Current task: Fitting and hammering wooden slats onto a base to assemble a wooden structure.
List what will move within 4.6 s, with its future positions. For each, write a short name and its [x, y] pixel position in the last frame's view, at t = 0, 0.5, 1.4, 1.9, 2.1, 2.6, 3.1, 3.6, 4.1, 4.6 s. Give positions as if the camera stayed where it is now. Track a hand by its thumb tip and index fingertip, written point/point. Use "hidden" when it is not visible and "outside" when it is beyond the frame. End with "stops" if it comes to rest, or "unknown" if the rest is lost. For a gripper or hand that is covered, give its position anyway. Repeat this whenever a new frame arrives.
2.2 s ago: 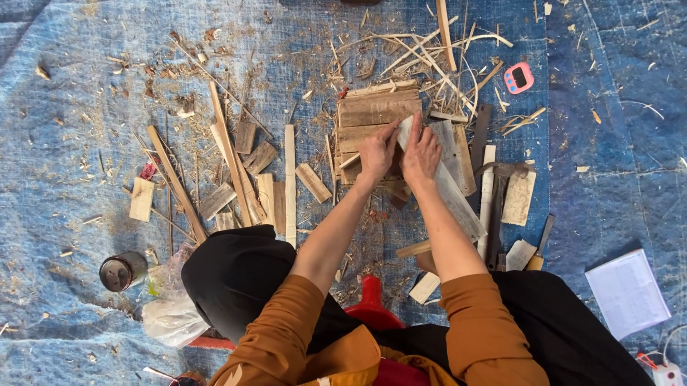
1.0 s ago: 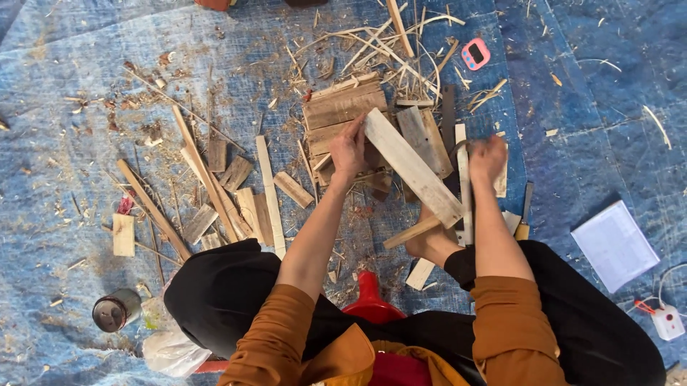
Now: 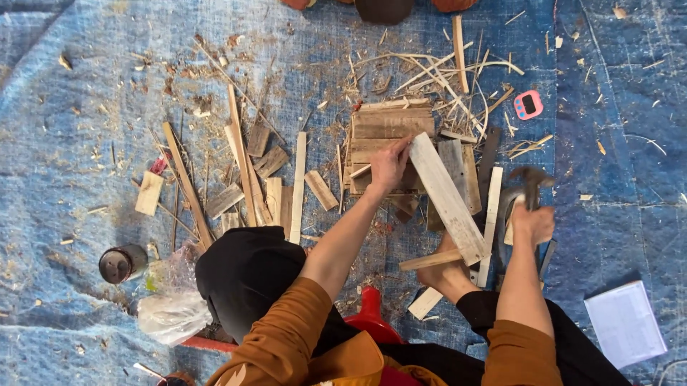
claw hammer with dark handle: [531, 206] [462, 178] [424, 190] [424, 193] [426, 190] [428, 190] [460, 186] [505, 196] [499, 213] [497, 217]
right hand: [522, 203]/[540, 211] [453, 161]/[462, 155] [416, 166]/[434, 147] [419, 170]/[435, 149] [421, 170]/[438, 150] [421, 168]/[439, 148] [449, 166]/[469, 146] [501, 186]/[514, 168] [497, 211]/[511, 192] [495, 216]/[511, 194]

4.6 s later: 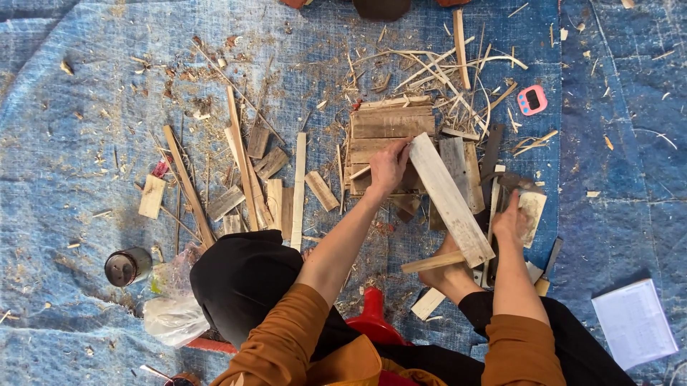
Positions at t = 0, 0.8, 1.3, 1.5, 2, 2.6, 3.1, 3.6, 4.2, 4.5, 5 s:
claw hammer with dark handle: [503, 212] [502, 215] [502, 215] [502, 215] [502, 215] [502, 215] [502, 215] [506, 211] [509, 207] [524, 170] [426, 192]
left hand: [408, 148]/[412, 140] [408, 147]/[412, 138] [395, 156]/[402, 143] [395, 152]/[405, 142] [398, 154]/[406, 137] [399, 158]/[408, 137] [408, 145]/[413, 137] stops
right hand: [501, 211]/[518, 189] [408, 157]/[420, 126] [408, 160]/[419, 128] [408, 158]/[418, 128] [409, 157]/[419, 126] [411, 158]/[421, 126] [414, 160]/[421, 127] [501, 176]/[517, 169] [506, 205]/[520, 206] [521, 153]/[520, 161] [418, 171]/[422, 168]

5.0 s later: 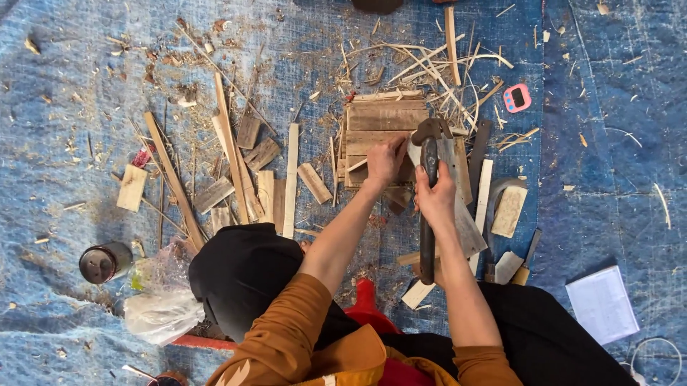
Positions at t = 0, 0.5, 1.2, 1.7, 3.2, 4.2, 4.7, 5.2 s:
claw hammer with dark handle: [428, 188] [425, 186] [425, 183] [428, 186] [421, 188] [473, 225] [471, 223] [419, 195]
right hand: [423, 167]/[426, 164] [418, 165]/[420, 163] [425, 163]/[426, 160] [429, 164]/[441, 146] [422, 169]/[435, 149] [469, 216]/[475, 211] [469, 214]/[473, 209] [409, 176]/[429, 149]

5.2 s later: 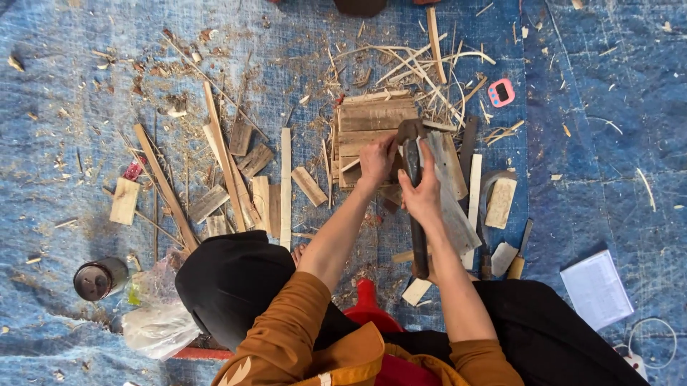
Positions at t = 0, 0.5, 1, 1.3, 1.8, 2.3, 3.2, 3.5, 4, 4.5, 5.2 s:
claw hammer with dark handle: [414, 187] [413, 182] [418, 179] [442, 166] [431, 138] [426, 139] [427, 143] [415, 181] [414, 184] [414, 184] [409, 187]
wide pale wooden plank with crosspiece: [442, 192] [443, 194] [444, 193] [432, 183] [433, 184] [434, 185] [432, 185] [440, 194] stops
right hand: [404, 169]/[422, 141] [405, 164]/[422, 140] [410, 162]/[426, 137] [428, 155]/[434, 154] [416, 128]/[426, 120] [415, 129]/[426, 120] [421, 125]/[430, 120] [405, 161]/[407, 161] [408, 164]/[407, 165] stops

